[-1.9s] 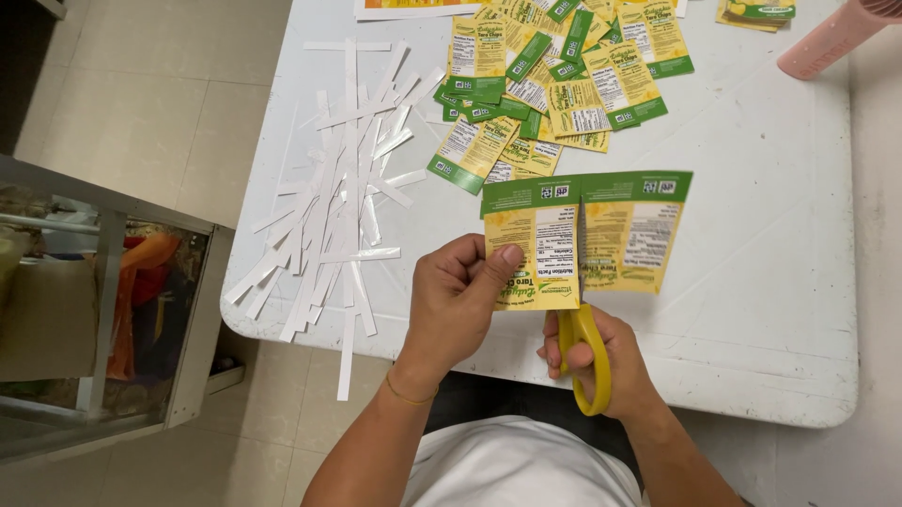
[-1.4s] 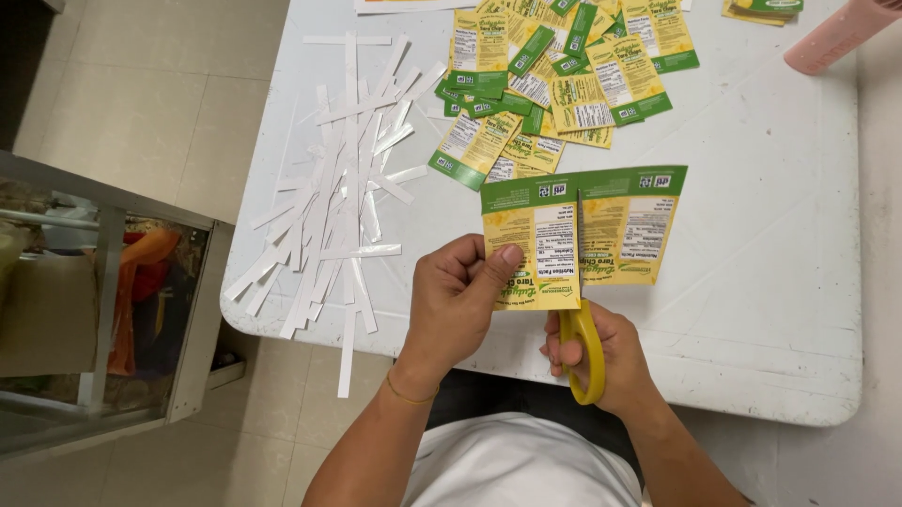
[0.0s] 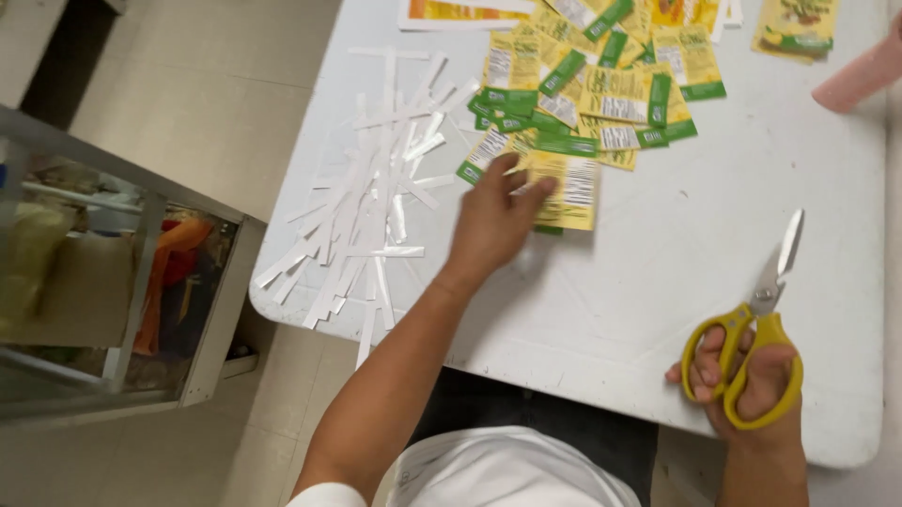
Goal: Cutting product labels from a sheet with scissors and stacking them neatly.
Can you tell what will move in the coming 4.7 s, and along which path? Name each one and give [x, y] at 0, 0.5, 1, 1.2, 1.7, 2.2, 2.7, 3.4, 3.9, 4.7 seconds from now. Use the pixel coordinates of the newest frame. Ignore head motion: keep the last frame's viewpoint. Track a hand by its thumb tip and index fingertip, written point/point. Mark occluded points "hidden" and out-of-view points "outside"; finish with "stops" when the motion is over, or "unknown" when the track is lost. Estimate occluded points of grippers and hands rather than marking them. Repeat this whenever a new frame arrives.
yellow-handled scissors: [758, 313] [739, 306] [765, 309] [782, 305] [766, 286] [750, 260] stops
bunch of yellow-green labels: [592, 85] [592, 85] [592, 85] [592, 85] [592, 85] [592, 85] [590, 82] [589, 84] [600, 81] [609, 67]
yellow-green label: [562, 183] [626, 158] [626, 158] [626, 158] [626, 158] [626, 158] [634, 159] stops
yellow-green label: [550, 225] [550, 225] [550, 225] [550, 225] [550, 225] [531, 199] hidden hidden hidden hidden
left hand: [551, 181]/[520, 159] [414, 243]/[404, 223] [488, 203]/[470, 168] [514, 203]/[497, 181] [493, 170]/[483, 153] [475, 173]/[468, 147] [483, 177]/[492, 150] [495, 153]/[468, 132] [473, 157]/[463, 134] [488, 149]/[474, 124]
right hand: [795, 359]/[708, 342] [712, 334]/[700, 355] [770, 340]/[807, 339] [792, 342]/[820, 334] [752, 314]/[784, 353] [525, 257]/[526, 234] [520, 227]/[540, 198] [525, 222]/[544, 185] [476, 124]/[465, 112] [484, 135]/[481, 113]

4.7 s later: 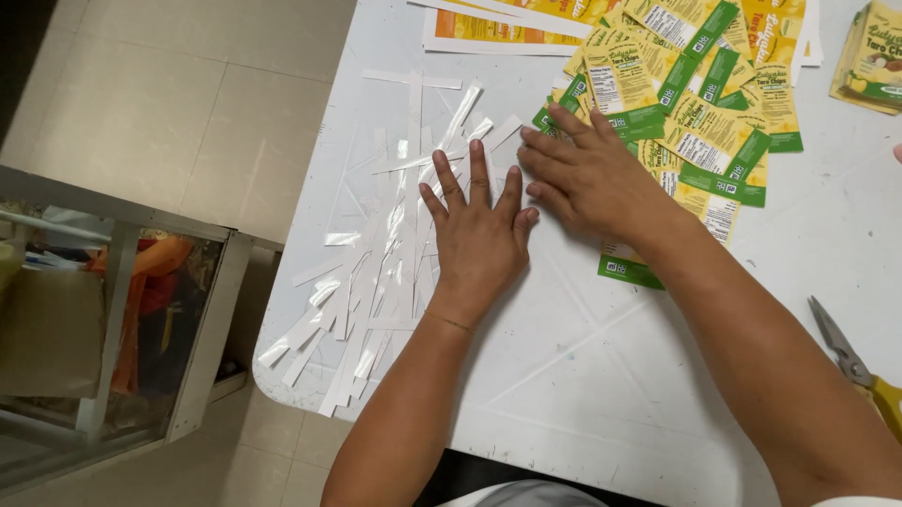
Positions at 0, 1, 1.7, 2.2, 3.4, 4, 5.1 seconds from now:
bunch of yellow-green labels: [676, 113] [671, 128] [671, 128] [671, 128] [671, 128] [664, 123] [659, 233]
pile of white paper strips: [383, 246] [375, 255] [391, 242] [403, 255] [398, 237] stops
left hand: [535, 208]/[514, 171] [471, 198]/[465, 172] [180, 329]/[188, 292] [306, 405]/[303, 367] [556, 280]/[546, 250] [637, 205]/[593, 148] [614, 161]/[572, 116]
right hand: [527, 185]/[518, 154] [450, 317]/[454, 263] [415, 407]/[385, 377] [406, 444]/[376, 384] [644, 285]/[677, 241] [729, 82]/[770, 39] [724, 128]/[740, 99]

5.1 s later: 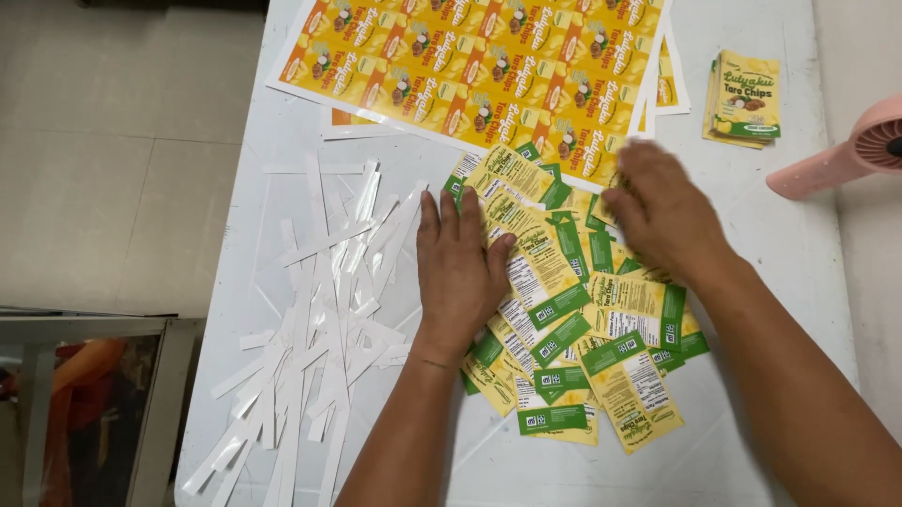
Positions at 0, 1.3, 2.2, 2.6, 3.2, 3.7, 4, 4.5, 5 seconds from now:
bunch of yellow-green labels: [571, 289] [559, 312] [552, 334] [553, 342] [566, 357] [571, 363] [584, 369] [579, 387] [550, 377]
yellow-green label: [631, 393] [631, 393] [631, 393] [631, 393] [631, 393] [647, 414] [634, 341] [628, 342] [604, 418]
orange printed label sheet: [472, 70] [463, 108] stops
left hand: [511, 233]/[467, 191] [474, 239]/[457, 202] [479, 243]/[470, 205] [468, 235]/[453, 201] [510, 277]/[510, 239] [541, 240]/[527, 203] [563, 287]/[544, 248] outside/[538, 382] [541, 475]/[515, 383]
right hand: [606, 189]/[621, 156] [550, 189]/[558, 158] [527, 203]/[518, 180] [502, 225]/[509, 213] [574, 291]/[569, 269] [684, 498]/[722, 450] [651, 417]/[678, 379] [627, 334]/[662, 281] [594, 409]/[610, 342]

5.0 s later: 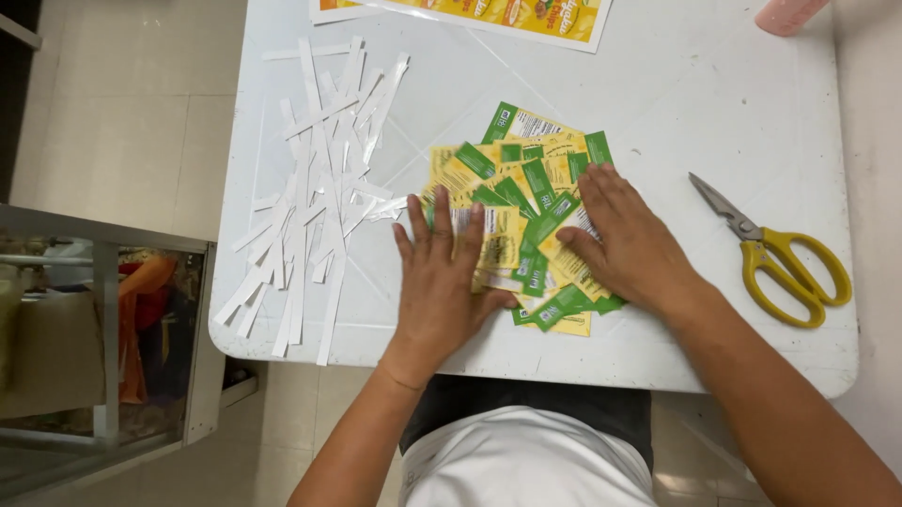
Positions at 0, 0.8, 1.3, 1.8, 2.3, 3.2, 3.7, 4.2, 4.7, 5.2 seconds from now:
bunch of yellow-green labels: [524, 218] [523, 230] [523, 227] [516, 206] [496, 207] [569, 237] [560, 242] [435, 212] [383, 266] [376, 281]
yellow-green label: [575, 251] [621, 344] stops
white paper strip: hidden hidden hidden hidden hidden [510, 245] [477, 253] [321, 249] [283, 265] [407, 136]
left hand: [517, 304]/[481, 204] [532, 296]/[478, 225] [534, 295]/[486, 233] [484, 234]/[358, 182] [477, 240]/[453, 210] [538, 258]/[524, 216] [542, 245]/[544, 232] [437, 237]/[404, 210] [385, 286]/[342, 262] [360, 302]/[333, 285]
right hand: [557, 229]/[584, 185] [537, 195]/[563, 148] [525, 213]/[535, 170] [538, 209]/[521, 164] [558, 225]/[555, 195] [614, 259]/[649, 186] [655, 282]/[660, 248] [572, 289]/[578, 254] [492, 245]/[490, 216] [451, 67]/[483, 103]

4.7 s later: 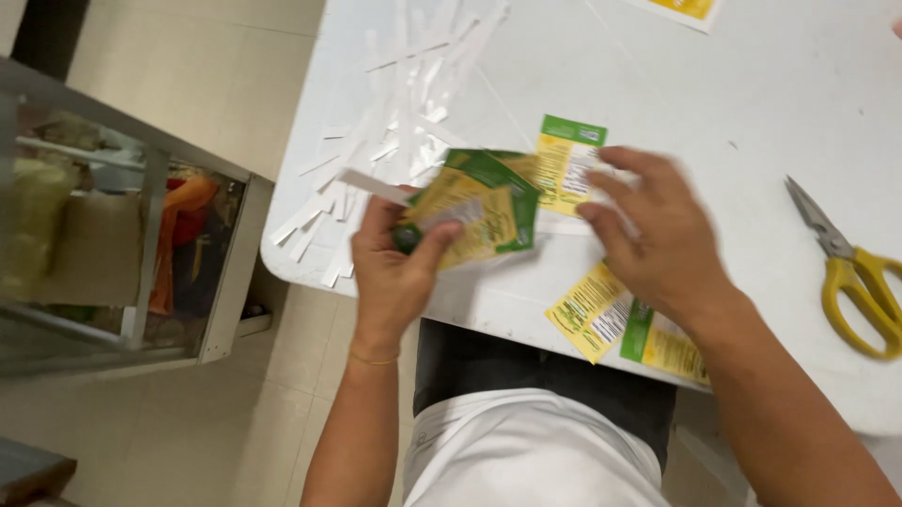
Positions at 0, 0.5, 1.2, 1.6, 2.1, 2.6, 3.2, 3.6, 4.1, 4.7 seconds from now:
bunch of yellow-green labels: [472, 206] [452, 225] [408, 226] [483, 233] [509, 261] [539, 254] [543, 257] [551, 253] [541, 285] [547, 292]
yellow-green label: [668, 345] [668, 345] [668, 345] [668, 345] [673, 345] [643, 337] [590, 289] [583, 293] hidden hidden
yellow-green label: [595, 308] [595, 308] [595, 308] [595, 307] [596, 322] [587, 341] [523, 293] hidden hidden hidden
white paper strip: [374, 184] [565, 55] hidden hidden hidden hidden hidden hidden hidden hidden
left hand: [469, 228]/[432, 194] [432, 243]/[408, 220] [388, 243]/[346, 239] [466, 246]/[437, 226] [491, 275]/[477, 255] [505, 273]/[506, 249] [557, 336]/[513, 250] [541, 285]/[525, 254] [501, 293]/[508, 277] [509, 299]/[529, 278]
right hand: [582, 207]/[587, 176] outside/[669, 26] [632, 213]/[639, 167] [598, 324]/[609, 262] [669, 382]/[658, 280] [621, 357]/[631, 314] [578, 240]/[616, 202] [585, 307]/[621, 242] [584, 189]/[523, 132] [604, 195]/[547, 141]

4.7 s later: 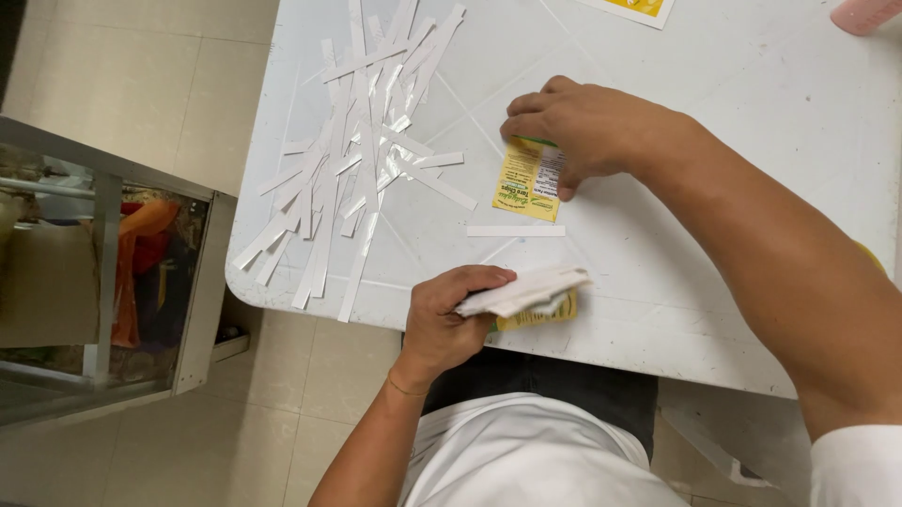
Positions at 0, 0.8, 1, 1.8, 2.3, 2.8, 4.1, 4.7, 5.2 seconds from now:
bunch of yellow-green labels: [524, 296] [511, 281] [510, 265] [645, 225] [661, 197] stops
yellow-green label: [530, 175] [559, 174] [633, 166] hidden hidden hidden hidden hidden hidden
left hand: [488, 305]/[505, 283] [497, 287]/[493, 273] [492, 279]/[486, 265] [620, 225]/[633, 208] [633, 205]/[615, 127] [628, 209]/[625, 166] [618, 215]/[625, 181] stops
right hand: [574, 193]/[513, 143] [570, 167]/[573, 142] [677, 166]/[700, 152] [655, 234]/[703, 191] [665, 215]/[793, 150] [662, 222]/[759, 152] [717, 214]/[790, 166] [700, 207]/[711, 206] [767, 208]/[765, 192]

